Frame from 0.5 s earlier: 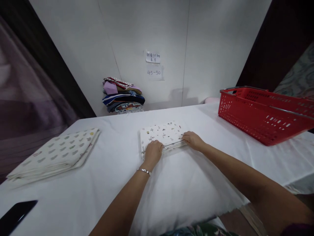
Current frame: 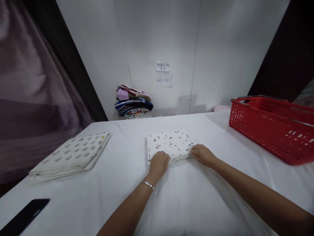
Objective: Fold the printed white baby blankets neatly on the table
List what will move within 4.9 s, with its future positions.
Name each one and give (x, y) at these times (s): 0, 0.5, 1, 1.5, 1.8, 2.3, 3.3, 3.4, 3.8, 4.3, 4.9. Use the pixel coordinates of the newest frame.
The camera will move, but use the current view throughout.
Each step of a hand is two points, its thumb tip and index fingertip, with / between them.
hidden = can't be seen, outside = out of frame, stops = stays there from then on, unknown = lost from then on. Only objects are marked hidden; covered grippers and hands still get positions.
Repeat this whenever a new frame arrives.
left hand: (169, 157)/(169, 161) (160, 149)/(155, 143) (159, 140)/(153, 136) (159, 141)/(153, 136) (152, 139)/(145, 139) (154, 137)/(147, 137) (162, 150)/(163, 152) (162, 150)/(163, 153) (163, 151)/(164, 153) (166, 149)/(166, 153) (167, 151)/(168, 152)
right hand: (191, 153)/(190, 155) (175, 140)/(176, 134) (176, 141)/(177, 135) (175, 137)/(178, 131) (182, 137)/(184, 131) unknown

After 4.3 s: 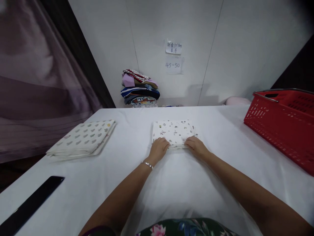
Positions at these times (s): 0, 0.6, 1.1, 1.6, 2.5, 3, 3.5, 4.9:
left hand: (169, 144)/(170, 147) (171, 145)/(171, 146) (172, 145)/(172, 146) (173, 145)/(172, 146) (175, 145)/(175, 146) (168, 146)/(169, 147) (167, 144)/(167, 142) (165, 137)/(161, 132)

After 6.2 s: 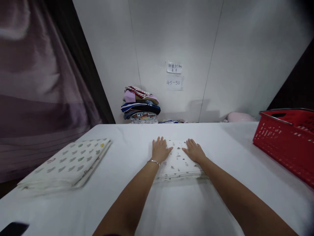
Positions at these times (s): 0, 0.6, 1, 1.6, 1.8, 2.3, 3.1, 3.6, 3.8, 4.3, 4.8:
folded white blanket with small multicolored prints: (178, 159) (175, 158) (175, 158) (177, 159) (178, 159) (177, 158) (183, 163) stops
left hand: (171, 148)/(164, 141) (169, 148)/(163, 141) (168, 148)/(163, 141) (169, 148)/(163, 141) (168, 147)/(162, 141) (158, 159)/(153, 155) (162, 179)/(160, 170) (170, 182)/(172, 179) (171, 181)/(173, 179) (172, 182)/(174, 179) (167, 180)/(169, 178)
right hand: (183, 148)/(186, 141) (169, 148)/(172, 140) (168, 150)/(169, 143) (188, 151)/(190, 144) (190, 151)/(192, 143) (201, 163)/(202, 152) (197, 174)/(191, 171) (189, 176)/(184, 172) (190, 175)/(185, 174) (189, 176)/(183, 173) (189, 179)/(184, 177)

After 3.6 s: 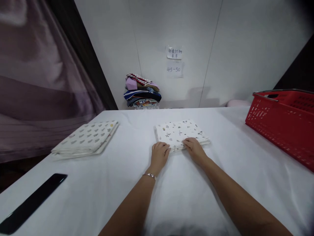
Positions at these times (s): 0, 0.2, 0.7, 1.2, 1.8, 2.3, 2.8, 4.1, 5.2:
left hand: (169, 149)/(171, 147) (170, 148)/(172, 147) (171, 149)/(172, 147) (167, 147)/(169, 146) (161, 147)/(160, 144) (154, 138)/(154, 134) (155, 129)/(156, 124) (167, 134)/(168, 131) (168, 145)/(170, 141)
right hand: (185, 144)/(181, 143) (185, 144)/(181, 144) (185, 145)/(180, 143) (184, 146)/(181, 146) (166, 156)/(161, 149) (164, 155)/(160, 150) (164, 155)/(158, 151) (163, 155)/(158, 147) (204, 136)/(205, 136)

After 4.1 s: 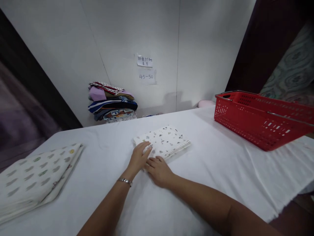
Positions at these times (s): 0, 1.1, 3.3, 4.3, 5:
left hand: (150, 147)/(150, 143) (153, 160)/(154, 154) stops
right hand: (149, 173)/(142, 166) (187, 139)/(188, 140) (189, 143)/(191, 143) (187, 141)/(189, 141) unknown

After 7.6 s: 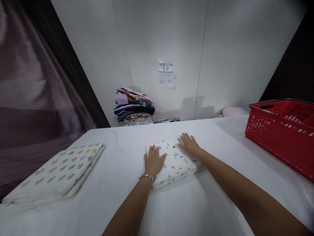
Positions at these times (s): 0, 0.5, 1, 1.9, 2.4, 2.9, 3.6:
folded white blanket with small multicolored prints: (173, 161) (176, 160) (176, 158) (174, 176) stops
left hand: (165, 154)/(159, 147) (164, 154)/(159, 148) (159, 168)/(148, 161) (145, 185)/(142, 178) (149, 197)/(151, 189) (148, 199)/(155, 192) (146, 200)/(152, 196)
right hand: (179, 145)/(181, 138) (182, 145)/(183, 138) (199, 158)/(202, 148) (184, 209)/(176, 190) (176, 204)/(168, 194) (174, 200)/(167, 194) (173, 200)/(167, 196)

